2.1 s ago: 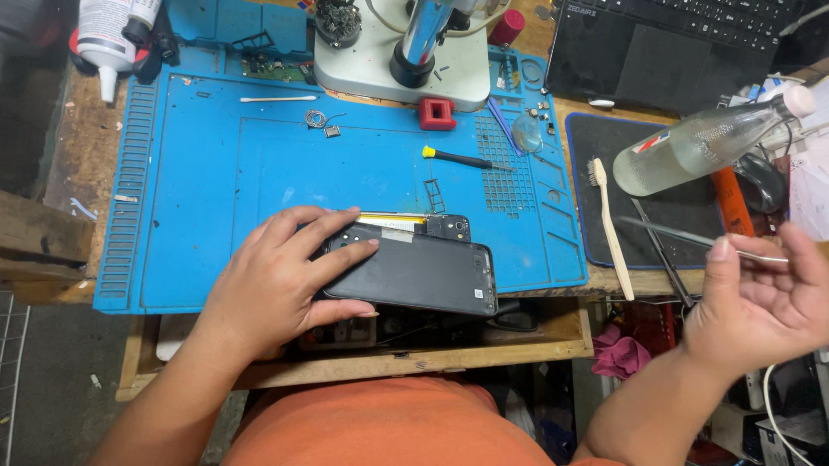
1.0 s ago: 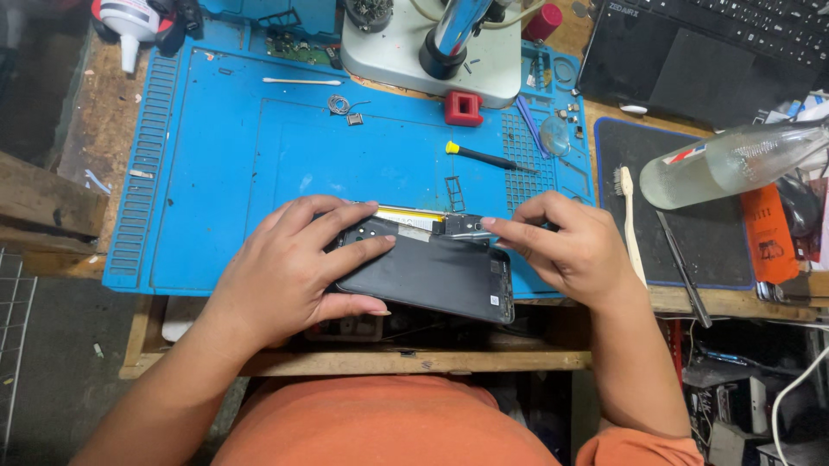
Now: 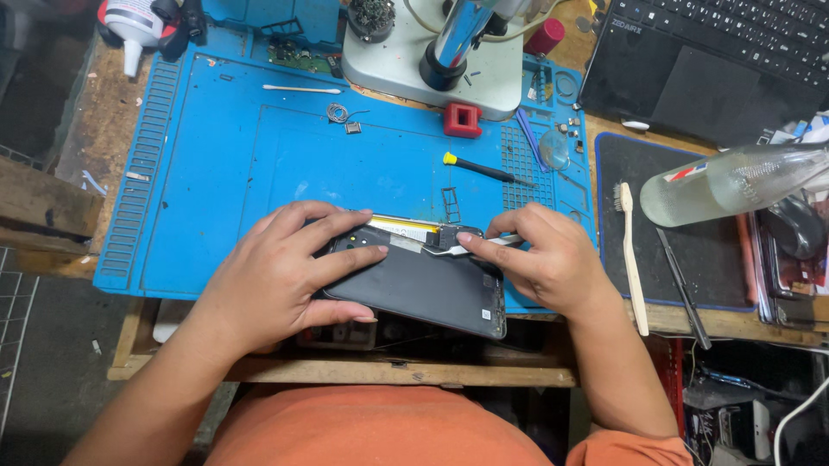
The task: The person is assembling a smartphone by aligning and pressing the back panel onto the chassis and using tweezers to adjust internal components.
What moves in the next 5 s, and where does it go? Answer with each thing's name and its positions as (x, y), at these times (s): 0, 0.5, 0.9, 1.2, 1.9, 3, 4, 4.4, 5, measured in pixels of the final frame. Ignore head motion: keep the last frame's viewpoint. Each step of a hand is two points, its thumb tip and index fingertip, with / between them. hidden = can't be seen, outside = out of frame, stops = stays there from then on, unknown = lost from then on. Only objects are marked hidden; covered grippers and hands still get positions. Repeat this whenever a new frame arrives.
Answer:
right hand: (490, 249)/(459, 241) (494, 252)/(458, 243) (488, 249)/(455, 240) (481, 258)/(467, 238) (484, 261)/(483, 246) (480, 257)/(477, 239) (491, 258)/(489, 241) (483, 257)/(483, 241) (487, 251)/(482, 241)

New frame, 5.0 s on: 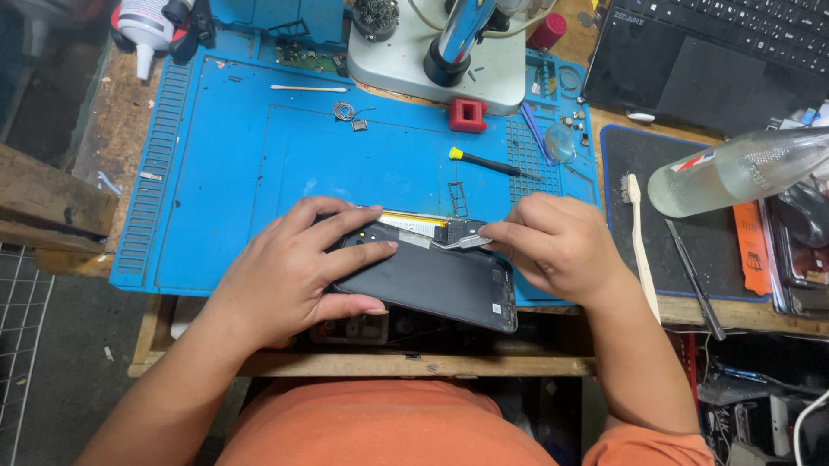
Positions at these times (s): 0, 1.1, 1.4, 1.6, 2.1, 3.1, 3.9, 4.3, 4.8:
right hand: (493, 244)/(488, 233) (496, 248)/(478, 235) (499, 250)/(478, 234) (496, 248)/(481, 237) (495, 266)/(473, 240) (487, 247)/(471, 239) (480, 249)/(463, 242) (468, 247)/(453, 241) (472, 253)/(453, 244)

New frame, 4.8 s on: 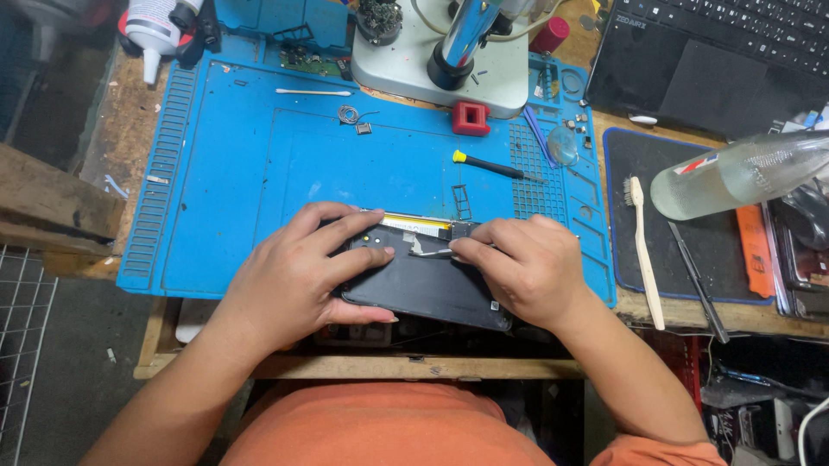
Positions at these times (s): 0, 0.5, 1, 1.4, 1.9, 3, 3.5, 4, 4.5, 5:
black phone back panel: (426, 277) (431, 270) (427, 269) (427, 260) (427, 257) (437, 264) (435, 262) stops
curved metal tweezers: (490, 247) (504, 250) (501, 259) (474, 261) (448, 280) (510, 250) (499, 252) (493, 245) (482, 249) (477, 248)
small strip of silver tape: (413, 242) (421, 233) (421, 233) (421, 233) (421, 233) (421, 233) (421, 233) (423, 228) (416, 231) (415, 231)
left hand: (390, 319)/(385, 254) (389, 310)/(386, 248) (388, 311)/(384, 245) (389, 305)/(387, 236) (373, 293)/(372, 279) (390, 303)/(384, 215) (389, 307)/(381, 225) stops
right hand: (476, 254)/(457, 245) (503, 261)/(480, 234) (482, 267)/(485, 249) (456, 269)/(452, 249) (440, 294)/(419, 275) (508, 270)/(473, 243) (489, 256)/(496, 246) (484, 248)/(474, 238) (458, 249)/(452, 236) (458, 253)/(447, 240)

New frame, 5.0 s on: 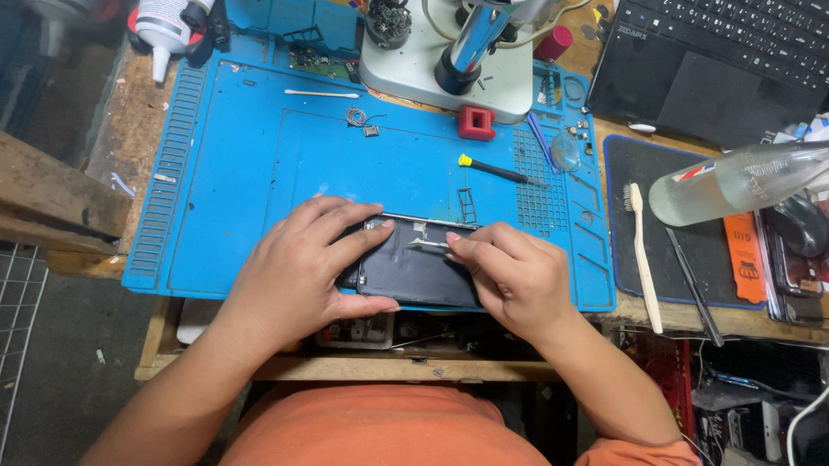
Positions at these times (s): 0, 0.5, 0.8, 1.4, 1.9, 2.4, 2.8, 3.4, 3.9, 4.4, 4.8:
curved metal tweezers: (482, 250) (500, 256) (489, 254) (488, 258) (487, 258) (500, 247) (494, 240) (486, 240) (480, 241) (478, 246) (490, 253)
left hand: (393, 307)/(385, 226) (392, 304)/(384, 226) (393, 304)/(384, 225) (393, 304)/(384, 227) (394, 305)/(383, 226) (391, 305)/(382, 228) (391, 306)/(382, 227) (391, 308)/(373, 232) (391, 307)/(372, 234) stops
right hand: (463, 254)/(452, 241) (489, 264)/(475, 240) (480, 263)/(465, 240) (472, 264)/(466, 241) (467, 257)/(460, 233) (481, 253)/(473, 230) (484, 261)/(463, 232) (466, 249)/(466, 227) (461, 248)/(462, 230) (468, 254)/(454, 229) (452, 243)/(449, 230)

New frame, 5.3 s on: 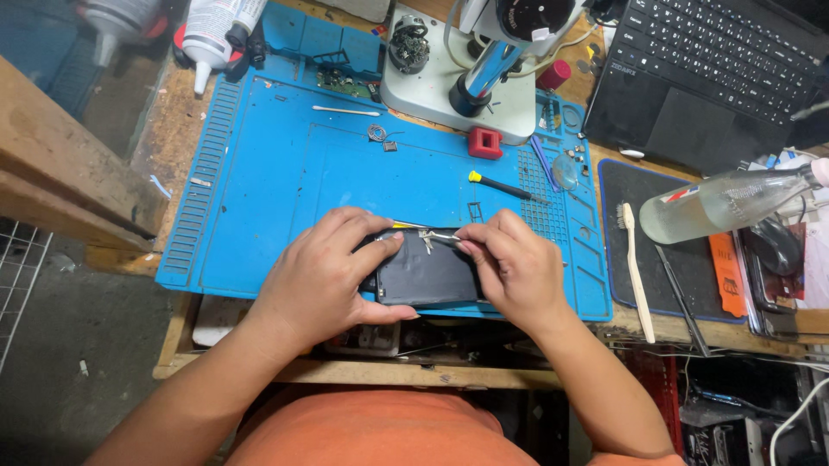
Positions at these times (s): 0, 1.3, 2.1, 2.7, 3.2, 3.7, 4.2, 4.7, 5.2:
curved metal tweezers: (490, 247) (526, 275) (539, 276) (630, 273) (623, 279) (531, 318) (495, 350) (480, 368) (542, 316)
small strip of silver tape: (426, 239) (446, 259) (475, 258) (592, 244) (585, 248) (496, 309) (448, 293) (400, 276) (351, 260)
left hand: (409, 312)/(393, 243) (407, 258)/(436, 230) (416, 251)/(431, 233) (417, 239)/(420, 228) (435, 227)/(447, 220) (487, 320)/(489, 299) (448, 361)/(435, 343) (422, 389)/(411, 367) (345, 271)/(334, 264)
right hand: (463, 243)/(462, 234) (504, 274)/(480, 260) (531, 275)/(519, 262) (612, 264)/(620, 253) (601, 265)/(608, 255) (499, 319)/(508, 298) (465, 350)/(482, 341) (463, 364)/(469, 371) (520, 317)/(536, 311)

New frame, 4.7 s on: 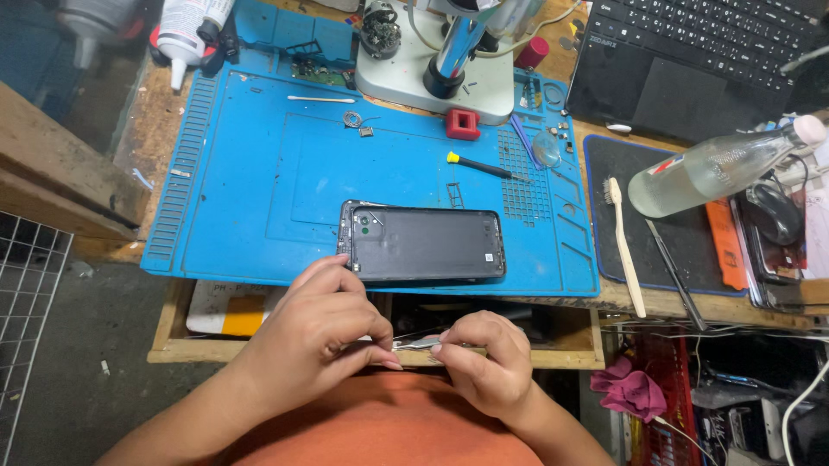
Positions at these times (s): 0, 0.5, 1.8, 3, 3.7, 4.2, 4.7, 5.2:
curved metal tweezers: (451, 343) (513, 290) (452, 210) (455, 256) (596, 285) (478, 448) (483, 430) (574, 255)
small strip of silver tape: (358, 253) (311, 239) (212, 160) stops
left hand: (390, 365)/(378, 343) (308, 252)/(296, 245) (344, 236)/(358, 220) (358, 274)/(367, 267) (283, 182)/(278, 148) (292, 204)/(301, 188) (356, 218)/(358, 217) (388, 214)/(385, 202)
right hand: (435, 341)/(438, 346) (494, 294)/(506, 284) (430, 227)/(418, 212) (419, 275)/(411, 255) (548, 260)/(545, 246) (600, 355)/(600, 348) (594, 353)/(590, 340) (562, 240)/(556, 210)

